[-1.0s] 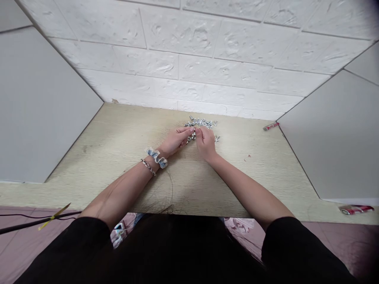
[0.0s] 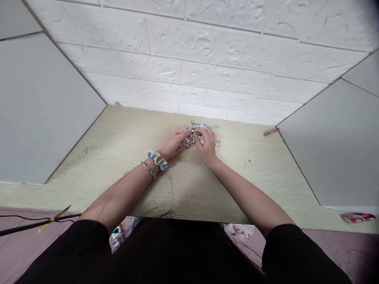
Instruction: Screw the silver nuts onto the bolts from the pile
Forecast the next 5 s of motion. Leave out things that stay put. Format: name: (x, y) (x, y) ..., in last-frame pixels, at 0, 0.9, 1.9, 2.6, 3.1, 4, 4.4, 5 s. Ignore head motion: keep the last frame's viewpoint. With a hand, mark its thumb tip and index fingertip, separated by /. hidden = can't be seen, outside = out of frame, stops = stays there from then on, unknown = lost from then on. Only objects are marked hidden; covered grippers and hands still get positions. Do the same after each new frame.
silver bolt: (194, 133) hidden (194, 137) (193, 139) (192, 138) (194, 142) stops
left hand: (194, 129)/(193, 138) (197, 134)/(191, 147) (196, 130)/(189, 140) (193, 128)/(188, 147) (191, 130)/(187, 146) (194, 133)/(188, 152) (201, 142)/(191, 149) (197, 131)/(191, 147)
right hand: (194, 134)/(193, 133) (194, 139)/(194, 140) (192, 138)/(192, 137) (190, 141)/(191, 137) (192, 141)/(190, 142) (198, 137)/(195, 150) (201, 134)/(195, 146) (192, 141)/(191, 143)

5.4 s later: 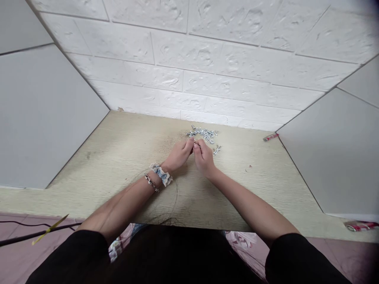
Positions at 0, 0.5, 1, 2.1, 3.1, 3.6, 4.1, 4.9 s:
left hand: (195, 137)/(189, 153) (200, 142)/(197, 146) (194, 141)/(196, 136) (201, 142)/(201, 142) (199, 146)/(194, 151) (198, 139)/(194, 153) (196, 135)/(189, 149) (199, 140)/(192, 152)
right hand: (194, 144)/(194, 151) (201, 141)/(197, 149) unknown

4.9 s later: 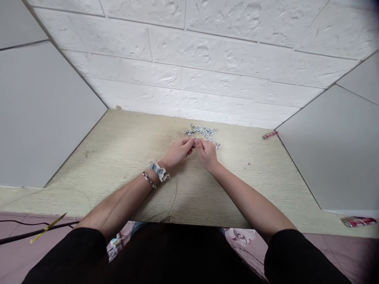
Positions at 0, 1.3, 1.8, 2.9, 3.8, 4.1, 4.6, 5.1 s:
right hand: (195, 140)/(195, 150) (195, 145)/(194, 143) (196, 142)/(195, 144) (194, 142)/(194, 144) (195, 140)/(195, 147) (193, 142)/(193, 144) (195, 146)/(193, 141) (195, 140)/(195, 146)

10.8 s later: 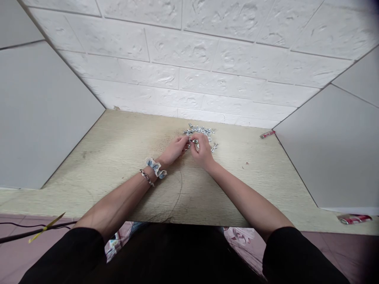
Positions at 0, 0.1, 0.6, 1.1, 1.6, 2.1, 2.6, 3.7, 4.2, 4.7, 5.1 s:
right hand: (193, 143)/(190, 141) (193, 143)/(190, 141) (193, 146)/(190, 141) (195, 136)/(194, 144) (193, 139)/(191, 143) (193, 141)/(191, 140) (195, 144)/(193, 143) (195, 137)/(192, 146) (196, 140)/(192, 143) (197, 136)/(193, 146) (195, 137)/(192, 146)

